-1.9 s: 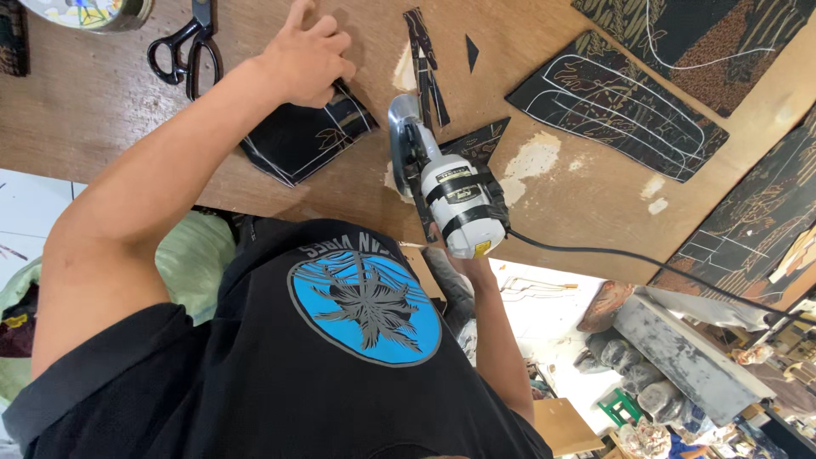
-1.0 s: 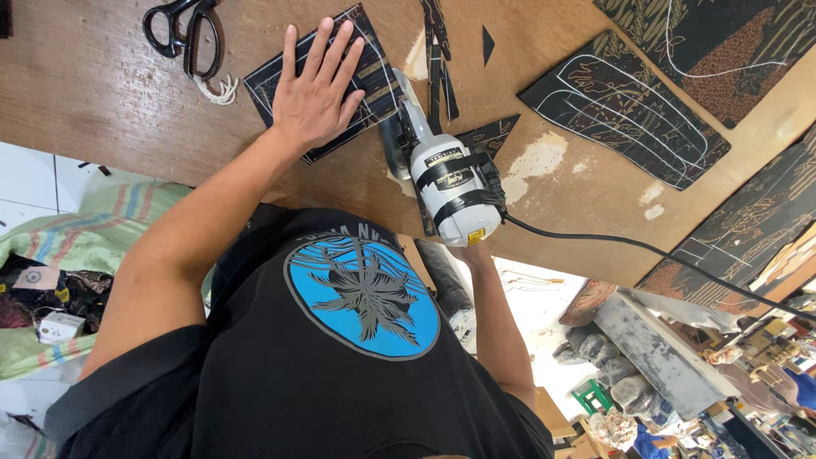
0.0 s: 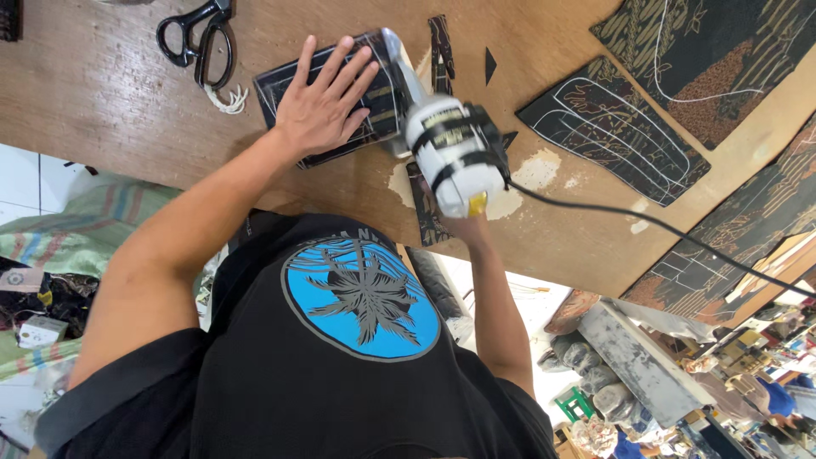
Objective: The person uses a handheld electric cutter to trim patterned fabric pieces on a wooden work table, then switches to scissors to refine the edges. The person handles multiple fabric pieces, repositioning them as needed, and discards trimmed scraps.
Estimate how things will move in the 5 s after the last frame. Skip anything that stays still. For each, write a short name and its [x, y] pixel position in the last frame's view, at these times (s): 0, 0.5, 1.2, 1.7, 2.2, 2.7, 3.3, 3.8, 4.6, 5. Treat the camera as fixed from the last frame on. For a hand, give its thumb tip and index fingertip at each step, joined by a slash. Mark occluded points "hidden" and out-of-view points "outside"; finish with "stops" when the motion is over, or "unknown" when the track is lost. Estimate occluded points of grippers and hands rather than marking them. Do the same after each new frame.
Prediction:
white electric fabric cutter: [446, 147] [451, 178] [443, 97] [484, 8] outside stops
bunch of dark fabric scraps: [431, 210] [431, 210] [431, 210] [431, 210] [431, 210] [481, 213] [517, 213] [417, 191] [18, 304] outside
left hand: [366, 111]/[374, 62] [369, 113]/[378, 69] [369, 116]/[373, 70] [370, 114]/[364, 78] [369, 108]/[365, 75] [375, 113]/[373, 85] [450, 149]/[469, 116] [290, 203]/[293, 198] [85, 252]/[100, 242] outside
right hand: [427, 191]/[432, 176] [435, 222]/[438, 209] [414, 145]/[421, 129] [436, 38]/[435, 51] [471, 34]/[491, 4] [456, 184]/[472, 153] [506, 168]/[514, 160] [425, 150]/[430, 130] [122, 263]/[95, 255] [117, 44]/[122, 35]

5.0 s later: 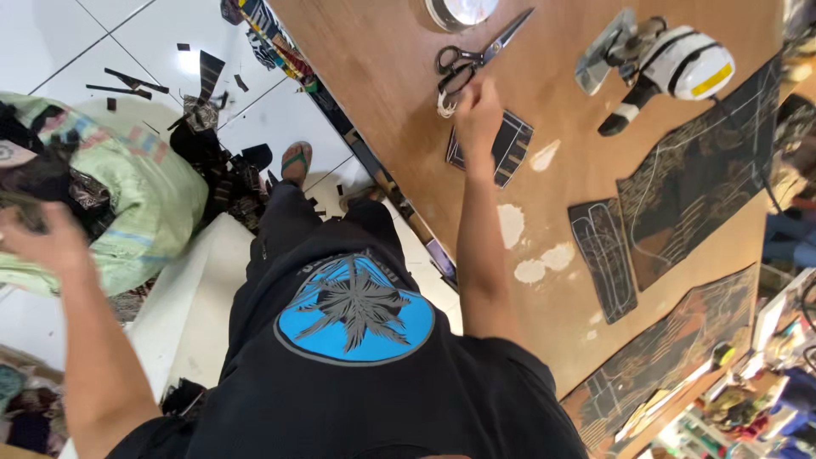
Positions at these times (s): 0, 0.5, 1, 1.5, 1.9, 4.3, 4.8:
black-handled scissors: [481, 59] [448, 95] [463, 239] [467, 218] [470, 220] [468, 227] [454, 217]
pocket-shaped dark fabric piece: [495, 144] [495, 144] [495, 144] [500, 133] [498, 134] [501, 121] [501, 137]
left hand: [60, 194]/[25, 189] [315, 210]/[316, 203] [484, 172]/[486, 168] [508, 162]/[526, 151] [505, 160]/[529, 148] [514, 85]/[508, 75] [492, 136]/[490, 128]
right hand: [461, 87]/[467, 84] [427, 124]/[452, 112] [456, 264]/[456, 269] [462, 243]/[460, 248] [464, 243]/[461, 250] [462, 252]/[464, 257] [454, 242]/[445, 244]

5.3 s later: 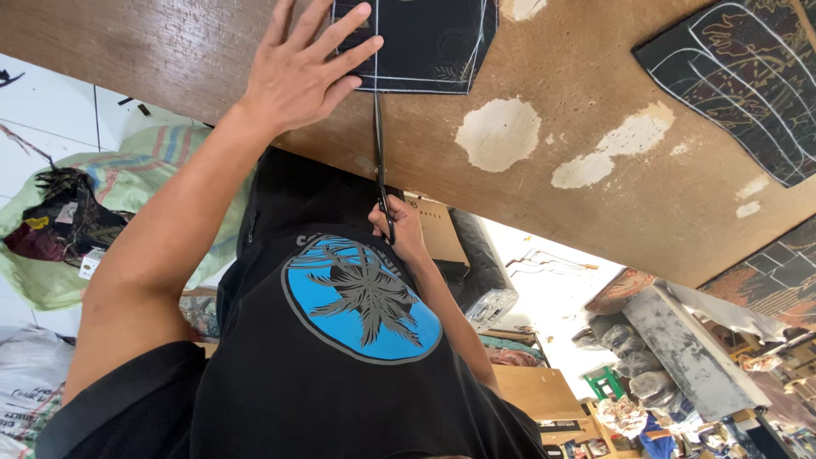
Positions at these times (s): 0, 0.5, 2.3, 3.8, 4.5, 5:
white electric fabric cutter: hidden hidden outside [517, 45] [566, 293] [587, 297]
black-handled scissors: [381, 172] [385, 172] [378, 92] [148, 46] stops
pocket-shaped dark fabric piece: [414, 38] [414, 39] outside hidden hidden hidden
long patterned fabric piece with chalk outline: [733, 89] [733, 89] [733, 89] [733, 89] [649, 71] outside
left hand: [351, 77]/[364, 44] [348, 80]/[366, 47] outside [293, 131]/[293, 114] [514, 34]/outside outside
right hand: [370, 211]/[375, 216] [373, 213]/[383, 219] [373, 123]/[412, 135] [516, 129]/[543, 96] [516, 294]/[533, 292] [531, 290]/[534, 293]

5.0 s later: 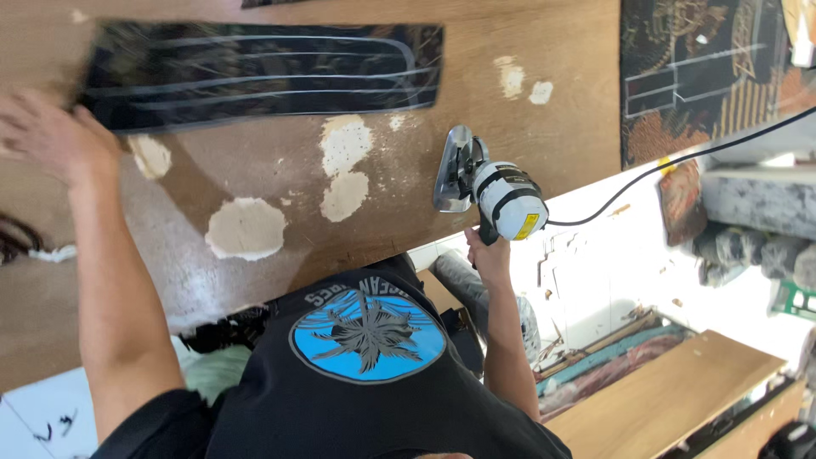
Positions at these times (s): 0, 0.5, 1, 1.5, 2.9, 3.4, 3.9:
white electric fabric cutter: [497, 194] [464, 153] [468, 154] [467, 179] [408, 149] [411, 144] [410, 136]
long patterned fabric piece with chalk outline: [265, 74] [208, 109] [256, 145] [312, 155] [324, 137] stops
left hand: [111, 118]/[66, 95] [328, 144]/[307, 129] [318, 170]/[313, 166] [327, 189]/[289, 164] [330, 166]/[290, 143] unknown
right hand: [468, 230]/[475, 230] [462, 192]/[469, 198] [486, 189]/[482, 174] [506, 208]/[493, 185] [424, 188]/[419, 179] [422, 184]/[417, 170] [418, 176]/[415, 166]

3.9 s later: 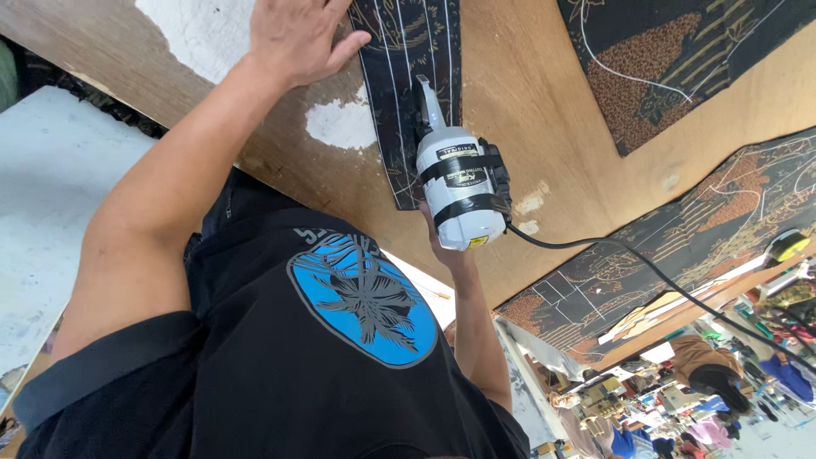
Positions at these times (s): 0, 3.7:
white electric fabric cutter: [456, 181] [454, 295]
long patterned fabric piece with chalk outline: [408, 83] [401, 113]
left hand: [360, 38]/outside [340, 87]/[352, 78]
right hand: [422, 205]/[429, 197] [437, 318]/[444, 303]

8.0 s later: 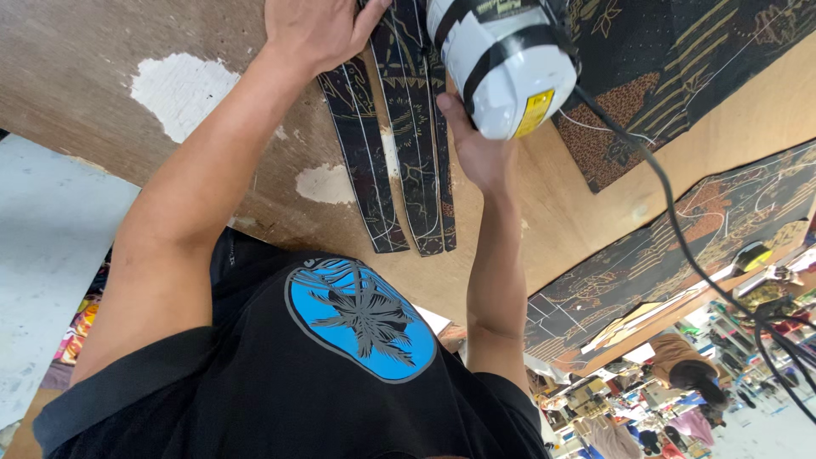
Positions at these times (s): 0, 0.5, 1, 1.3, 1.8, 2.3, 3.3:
white electric fabric cutter: [497, 57] [512, 91] [523, 117] [528, 129] [577, 246] [607, 246] [582, 299]
thin dark fabric offcut: [445, 166] [445, 166] [474, 174] [443, 281] [176, 264] [94, 315] hidden
right hand: [443, 99]/[455, 92] outside unknown

